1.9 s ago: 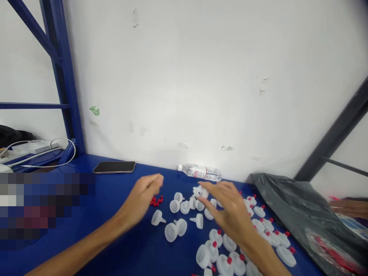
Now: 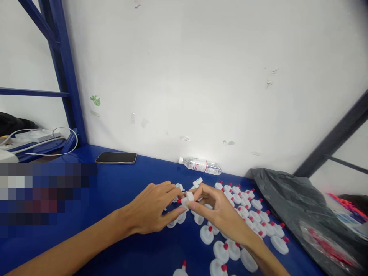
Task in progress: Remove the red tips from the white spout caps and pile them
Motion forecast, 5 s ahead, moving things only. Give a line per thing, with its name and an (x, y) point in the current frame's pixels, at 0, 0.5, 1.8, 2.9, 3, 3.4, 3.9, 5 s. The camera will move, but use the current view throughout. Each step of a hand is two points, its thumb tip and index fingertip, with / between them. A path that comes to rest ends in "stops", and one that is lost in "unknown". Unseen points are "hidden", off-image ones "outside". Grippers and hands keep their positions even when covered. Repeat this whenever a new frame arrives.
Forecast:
white spout cap: (189, 199) (213, 176) hidden hidden hidden hidden hidden hidden
white spout cap: (181, 272) (181, 272) (182, 221) (189, 195) (190, 195) (218, 170) hidden hidden
white spout cap: (207, 234) (207, 234) (207, 234) (207, 234) (207, 234) (207, 234) (207, 234) (197, 200)
small red tip: (210, 228) (210, 228) (210, 228) (210, 228) (210, 228) (210, 228) hidden (198, 196)
left hand: (182, 207)/(179, 202) (159, 162)/(150, 175) (165, 175)/(163, 185) (185, 192)/(171, 206) (187, 191)/(172, 206) (159, 162)/(153, 174) (152, 180)/(152, 182) (167, 178)/(164, 186)
right hand: (189, 204)/(196, 206) (210, 182)/(209, 170) (182, 235)/(177, 213) (189, 200)/(186, 189) (188, 201)/(185, 189) (217, 178)/(218, 167) (182, 208)/(177, 196) (197, 199)/(195, 200)

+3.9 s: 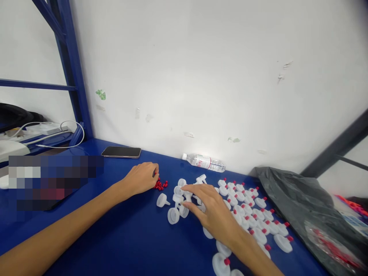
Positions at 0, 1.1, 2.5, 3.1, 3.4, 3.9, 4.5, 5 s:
white spout cap: (208, 232) (202, 195) (189, 190) (193, 198) (210, 183) (197, 220) (191, 225) (191, 225)
white spout cap: (217, 222) (217, 222) (217, 222) (217, 222) (217, 222) (217, 222) (217, 222) (207, 198)
small red tip: (221, 217) (221, 217) (221, 217) (221, 217) (221, 217) (222, 217) (222, 216) (211, 191)
left hand: (156, 174)/(156, 177) (171, 173)/(169, 181) (187, 178)/(175, 193) (186, 195)/(178, 204) (173, 163)/(163, 179) (156, 169)/(154, 176) (159, 173)/(155, 183) (169, 169)/(169, 178)
right hand: (186, 203)/(181, 190) (202, 194)/(199, 195) (192, 193)/(186, 182) (187, 206)/(184, 189) (208, 186)/(205, 174) (194, 232)/(191, 219) (220, 226)/(219, 220) (209, 193)/(208, 195)

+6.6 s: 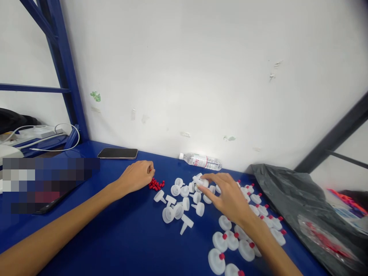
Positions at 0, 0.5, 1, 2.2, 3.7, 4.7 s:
white spout cap: (202, 184) (208, 199) stops
white spout cap: (225, 222) (225, 222) (225, 222) (195, 190) (198, 241) (198, 241)
white spout cap: (217, 261) (217, 261) (217, 261) (217, 261) (217, 261) (201, 274)
small red tip: (222, 256) (222, 256) (222, 256) (222, 256) (222, 256) (205, 257)
left hand: (153, 171)/(151, 175) (153, 177)/(153, 180) (158, 168)/(154, 178) (176, 175)/(164, 190) (148, 172)/(148, 179) (134, 173)/(131, 177)
right hand: (200, 187)/(201, 180) (204, 204)/(208, 203) (231, 229)/(227, 221) (196, 196)/(192, 183) (244, 232)/(239, 222) (208, 260)/(204, 263)

